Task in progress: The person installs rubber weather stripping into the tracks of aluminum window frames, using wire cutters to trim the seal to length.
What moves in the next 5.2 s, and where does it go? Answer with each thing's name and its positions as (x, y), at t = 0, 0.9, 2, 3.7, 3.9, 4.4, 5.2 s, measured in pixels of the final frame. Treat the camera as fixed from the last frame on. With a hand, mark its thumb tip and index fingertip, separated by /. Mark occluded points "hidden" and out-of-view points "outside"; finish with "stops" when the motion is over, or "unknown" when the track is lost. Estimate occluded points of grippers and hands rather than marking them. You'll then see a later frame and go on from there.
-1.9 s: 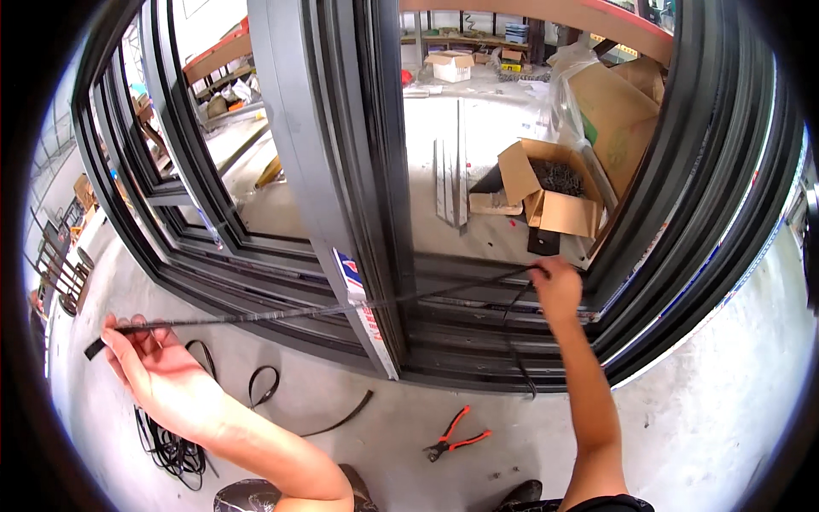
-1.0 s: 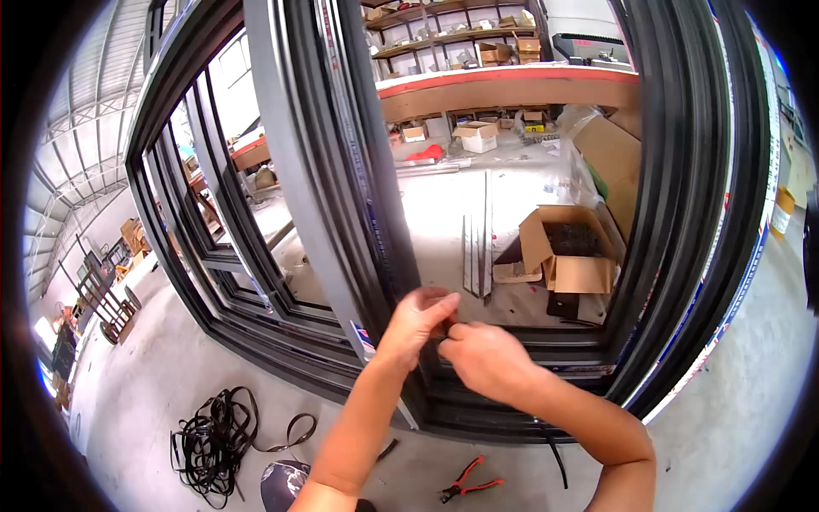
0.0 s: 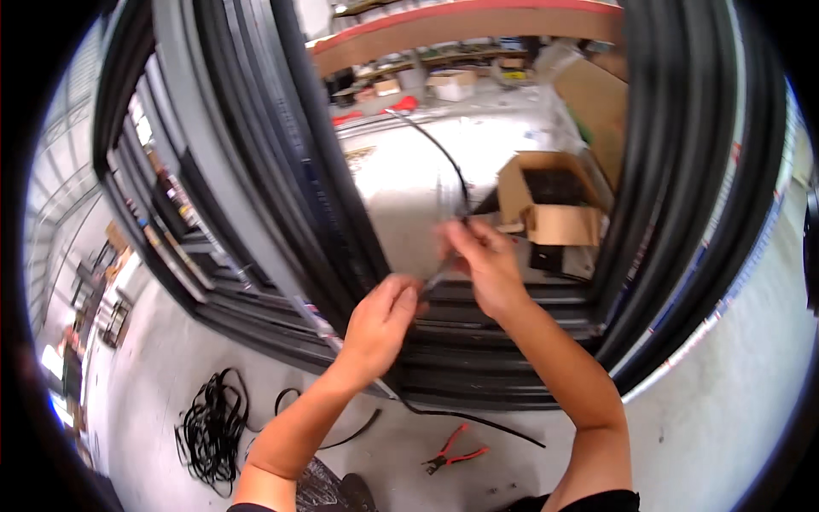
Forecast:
black rubber seal strip: (407, 314) (330, 358) (271, 92) (289, 57) (291, 54) (296, 49) (287, 46)
left hand: (408, 288)/(406, 284) (243, 208)/(216, 191) (195, 80)/(160, 70) (194, 86)/(165, 71) stops
right hand: (452, 226)/(436, 235) (279, 332)/(285, 327) outside outside outside outside outside

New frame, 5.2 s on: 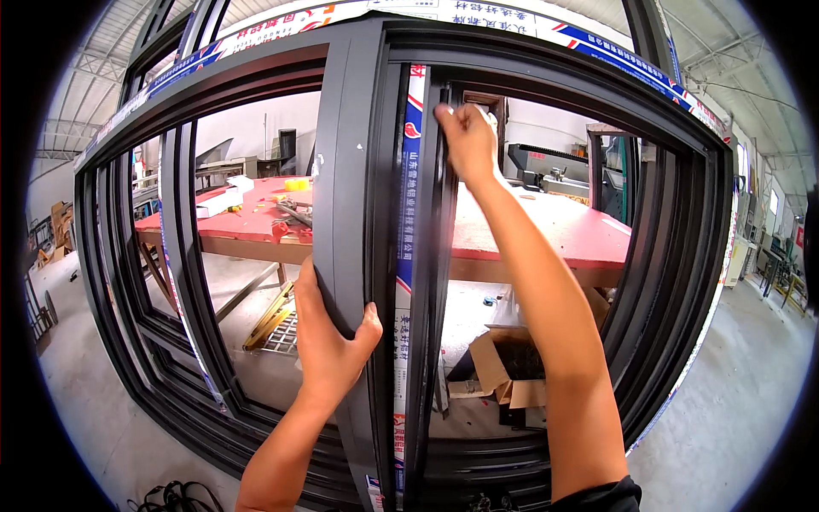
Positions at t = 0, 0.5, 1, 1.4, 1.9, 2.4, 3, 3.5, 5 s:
black rubber seal strip: (435, 282) (434, 285) (429, 287) (432, 287) (429, 290) (433, 291) (429, 295) (429, 292) (430, 318)
left hand: (366, 312)/(320, 254) (367, 308)/(319, 250) (366, 309)/(319, 253) (368, 307)/(316, 254) (371, 307)/(316, 255) (365, 305)/(317, 253) (369, 301)/(316, 249) stops
right hand: (434, 106)/(448, 124) (426, 175)/(448, 181) (434, 196)/(446, 207) (434, 171)/(447, 183) (431, 196)/(446, 211) (427, 223)/(443, 226) (426, 270)/(437, 254) (423, 304)/(438, 293) (420, 378)/(434, 377)

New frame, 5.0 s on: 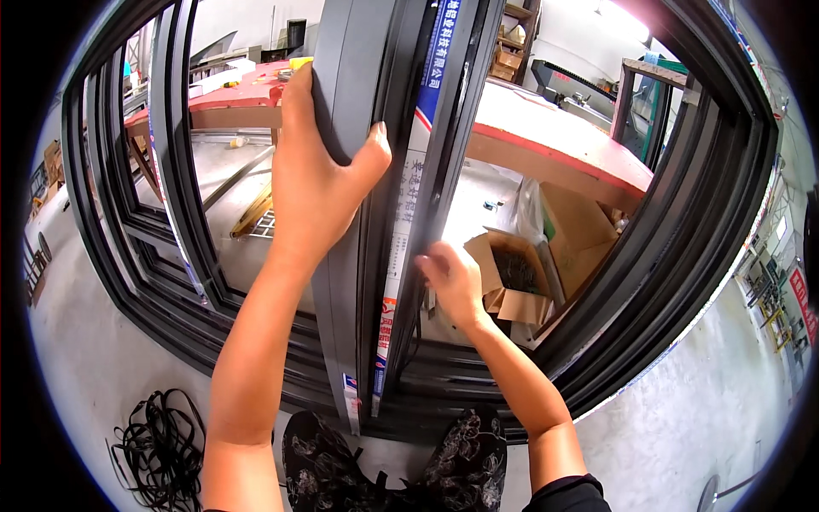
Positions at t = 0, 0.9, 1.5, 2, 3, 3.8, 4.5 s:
black rubber seal strip: (438, 192) (437, 197) (436, 193) (435, 193) (438, 182) (429, 191) (421, 190)
left hand: (378, 130)/(319, 64) (376, 129)/(319, 63) (378, 131)/(315, 64) (379, 130)/(316, 68) (380, 116)/(323, 58) (374, 108)/(311, 57) (358, 103)/(294, 54)
right hand: (418, 261)/(432, 262) (418, 250)/(435, 240) (420, 229)/(439, 223) (438, 163)/(452, 167) (414, 257)/(434, 253) (408, 302)/(422, 290) (398, 327)/(413, 315)

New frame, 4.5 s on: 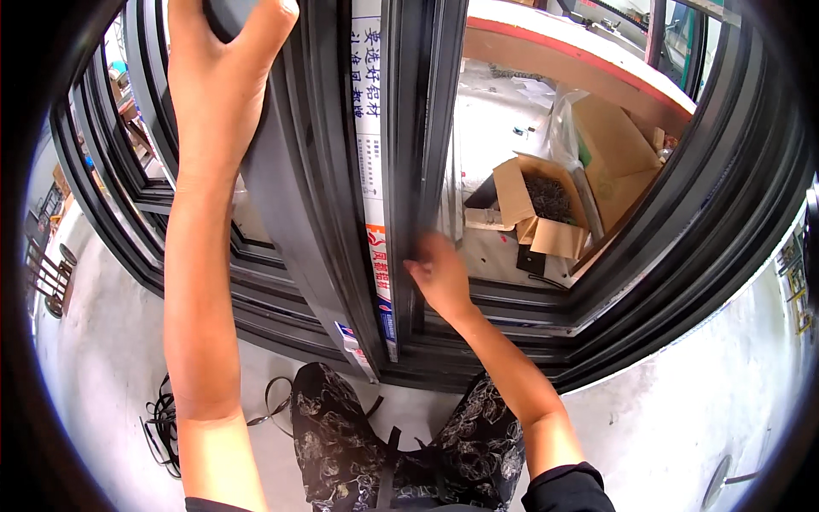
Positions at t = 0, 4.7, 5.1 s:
black rubber seal strip: (424, 102) (415, 141) (427, 152)
right hand: (407, 262)/(424, 247) (402, 205)/(421, 197) (413, 322)/(421, 313)

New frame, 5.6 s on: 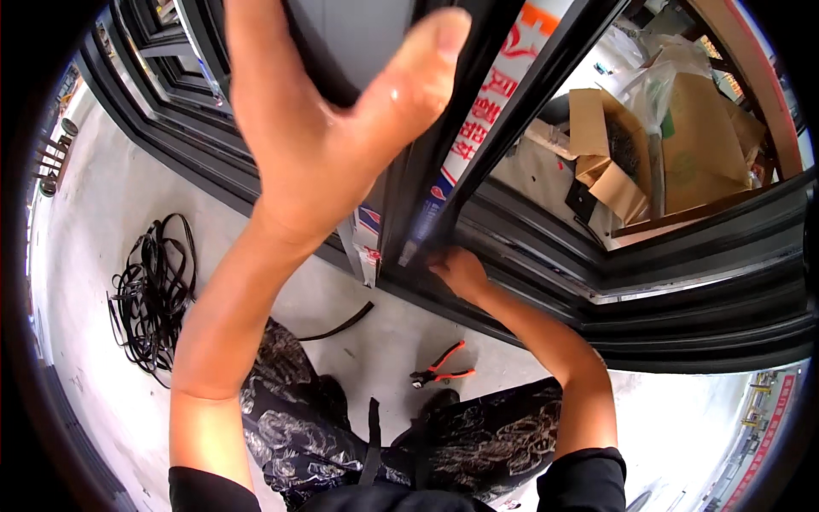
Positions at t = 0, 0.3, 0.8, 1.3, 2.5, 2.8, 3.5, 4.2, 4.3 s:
black rubber seal strip: (531, 90) (486, 133) (488, 150) (454, 174) (441, 166) (440, 166) (436, 169) (454, 204) (452, 204)
orange-handled wire cutters: (438, 370) (438, 370) (438, 370) (436, 372) (436, 373) (438, 374) (436, 377) (439, 323) (437, 323)
right hand: (431, 267)/(434, 259) (424, 263)/(434, 263) (419, 261)/(428, 266) (439, 388)/(432, 377) (433, 380)/(429, 371) (432, 381)/(428, 371) (433, 381)/(430, 371) (445, 333)/(443, 324) (443, 333)/(439, 324)

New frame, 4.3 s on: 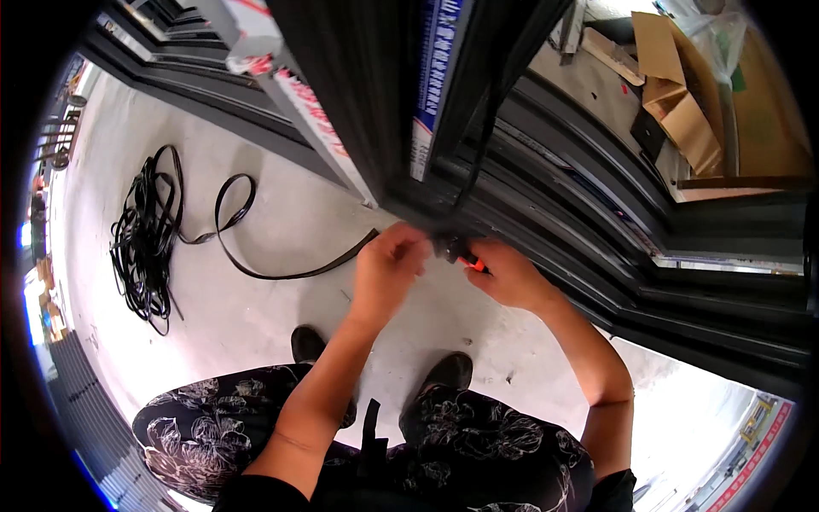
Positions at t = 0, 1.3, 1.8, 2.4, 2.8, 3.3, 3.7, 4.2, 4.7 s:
black rubber seal strip: (495, 90) (484, 92) (494, 81) (509, 79) (518, 78) (515, 81) (512, 75) (507, 67) (504, 60)
orange-handled wire cutters: (466, 257) (466, 259) (464, 322) stops
small black rubber offcut: hidden (384, 251) (382, 313) stops
left hand: (425, 243)/(424, 247) (382, 240)/(374, 245) (293, 125)/(303, 123) (236, 75)/(277, 62) (241, 97)/(268, 79) (281, 115)/(268, 89) (300, 116)/(270, 87) (258, 90)/(283, 61) (257, 86)/(284, 61)
right hand: (473, 272)/(469, 259) (454, 272)/(453, 249) (453, 171)/(468, 161) (458, 158)/(466, 160) (462, 156)/(466, 152) (462, 154)/(465, 142) (455, 156)/(465, 152) (452, 158)/(466, 153) (462, 148)/(472, 146)

